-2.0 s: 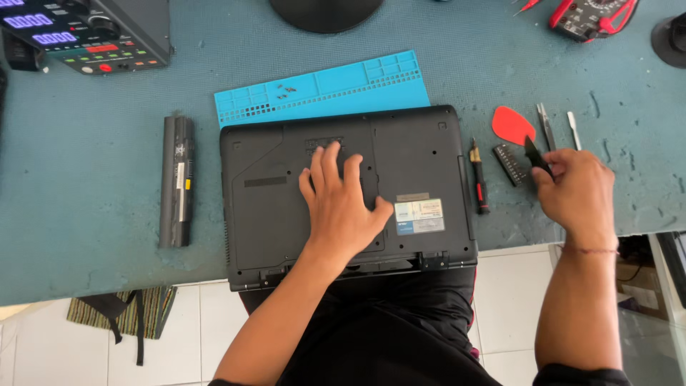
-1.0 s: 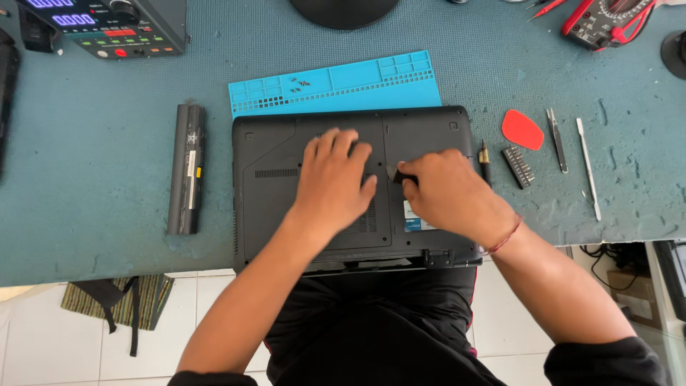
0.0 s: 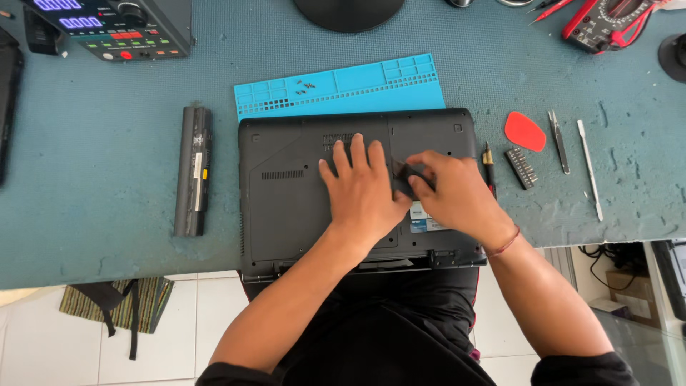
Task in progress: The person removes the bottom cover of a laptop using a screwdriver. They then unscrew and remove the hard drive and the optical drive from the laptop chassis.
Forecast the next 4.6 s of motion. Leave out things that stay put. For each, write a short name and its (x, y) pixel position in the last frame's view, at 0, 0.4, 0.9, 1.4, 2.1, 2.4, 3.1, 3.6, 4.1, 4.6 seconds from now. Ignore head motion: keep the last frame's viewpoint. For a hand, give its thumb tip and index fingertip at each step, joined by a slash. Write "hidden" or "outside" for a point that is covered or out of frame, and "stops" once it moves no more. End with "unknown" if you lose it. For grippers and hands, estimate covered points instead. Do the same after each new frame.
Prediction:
black-handled pry knife: (414, 177) (402, 137) (404, 129) (452, 186) (420, 197) (421, 211) (423, 246) (421, 249) (438, 242) hidden
left hand: (393, 199)/(376, 148) (393, 196)/(381, 161) (387, 190)/(382, 173) (374, 180)/(375, 185) (389, 186)/(407, 179) (395, 187)/(396, 179) (397, 192)/(388, 181) (402, 185)/(389, 179) (401, 188)/(388, 180) (396, 186)/(387, 181)
right hand: (416, 179)/(408, 163) (408, 140)/(407, 134) (415, 129)/(407, 125) (454, 189)/(436, 173) (423, 198)/(410, 191) (410, 222)/(409, 215) (417, 248)/(400, 228) (426, 259)/(413, 238) (426, 245)/(416, 246) (405, 253)/(405, 259)

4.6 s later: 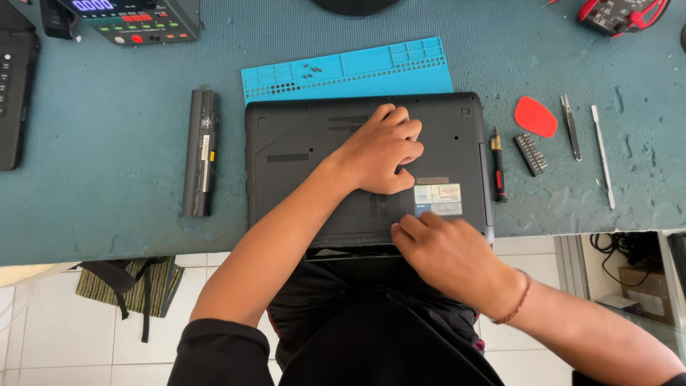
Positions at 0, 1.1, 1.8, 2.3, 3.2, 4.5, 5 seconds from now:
black-handled pry knife: hidden hidden (441, 194) (478, 181) (460, 210) (423, 210) (460, 186)
laptop bottom cover panel: (330, 172) (329, 172) (328, 169) (358, 146) (357, 180) (345, 145) (334, 144)
left hand: (401, 171)/(392, 165) (409, 180)/(389, 170) (405, 156)/(396, 157) (256, 168)/(260, 152) (285, 161)/(287, 131) (284, 170)/(271, 136) (273, 181)/(262, 150)
right hand: (409, 237)/(409, 243) (363, 248)/(340, 245) (402, 198)/(429, 204) (440, 186)/(475, 188) (443, 165)/(450, 200) (414, 189)/(410, 206) (440, 188)/(455, 145)

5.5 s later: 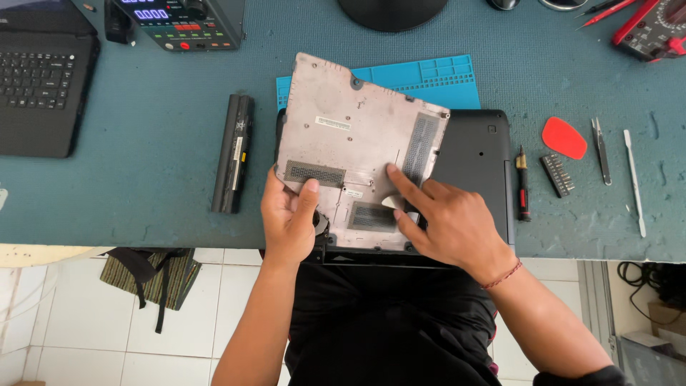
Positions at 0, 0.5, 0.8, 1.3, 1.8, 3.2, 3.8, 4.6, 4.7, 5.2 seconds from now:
black-handled pry knife: (408, 210) (400, 233) (438, 229) (528, 190) (546, 198) (525, 194) stops
laptop bottom cover panel: (359, 157) (350, 153) (344, 153) (337, 149) (346, 144) (181, 165) (175, 170) (157, 175) stops
left hand: (311, 181)/(300, 153) (313, 178)/(288, 151) (303, 176)/(281, 153) (304, 170)/(271, 143) (311, 166)/(278, 141) (158, 240)/(145, 251) (159, 236)/(145, 253) (224, 218)/(214, 228) (237, 215)/(229, 215) (262, 214)/(281, 189)
right hand: (400, 211)/(388, 170) (389, 233)/(375, 202) (420, 230)/(415, 204) (540, 191)/(543, 178) (559, 196)/(562, 191) (213, 131)/(203, 115) (191, 124)/(181, 118) (284, 149)/(274, 138) (336, 150)/(334, 138) (523, 195)/(524, 201)

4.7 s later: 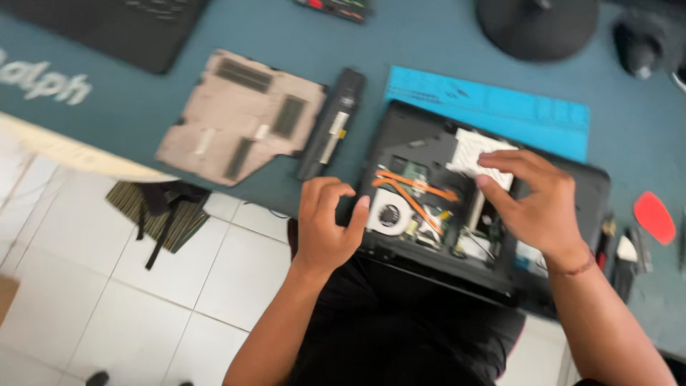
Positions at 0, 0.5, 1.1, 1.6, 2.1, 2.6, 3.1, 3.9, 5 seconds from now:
left hand: (363, 199)/(352, 195) (390, 208)/(400, 190) (400, 220)/(407, 194) (419, 236)/(415, 199) (411, 234)/(416, 198) (406, 230)/(415, 196) (407, 232)/(416, 197) (409, 231)/(419, 197) (420, 235)/(424, 197)
right hand: (480, 176)/(482, 164) (626, 289)/(624, 295) (587, 283)/(599, 282) (579, 282)/(592, 283) (552, 280)/(563, 276) (483, 300)/(485, 280) (501, 291)/(512, 277) (508, 294)/(519, 277) (510, 289)/(520, 280)

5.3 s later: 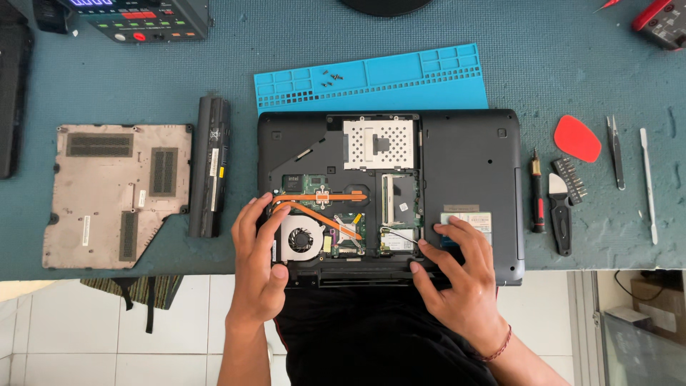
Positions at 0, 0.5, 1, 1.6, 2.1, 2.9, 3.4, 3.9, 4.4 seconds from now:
left hand: (279, 268)/(288, 210) (285, 265)/(288, 209) (304, 250)/(284, 205) (320, 247)/(291, 201) (351, 224)/(316, 185) (407, 220)/(371, 177) (403, 222)/(371, 181) (418, 266)/(391, 211) (423, 266)/(412, 202)
right hand: (416, 259)/(422, 247) (415, 259)/(420, 246) (416, 252)/(422, 246) (413, 241)/(424, 227) (411, 240)/(421, 225) (411, 237)/(422, 223) (453, 233)/(461, 219) (545, 219)/(558, 211) (557, 208)/(562, 212)

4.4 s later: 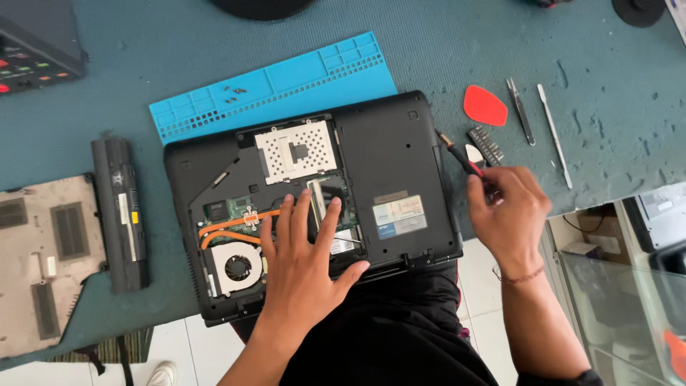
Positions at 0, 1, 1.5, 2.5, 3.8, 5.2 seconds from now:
red and black screwdriver: (461, 158) (296, 89) (277, 89) (262, 109) (261, 101) (257, 105)
left hand: (364, 262)/(337, 203) (286, 156)/(269, 119) (283, 167)/(264, 120) (284, 168)/(263, 121) (276, 168)/(266, 124) (276, 168)/(266, 123)
right hand: (476, 176)/(481, 178) (289, 92)/(290, 66) (273, 93)/(267, 73) (249, 99)/(268, 92) (248, 113)/(253, 88) (261, 110)/(243, 108)

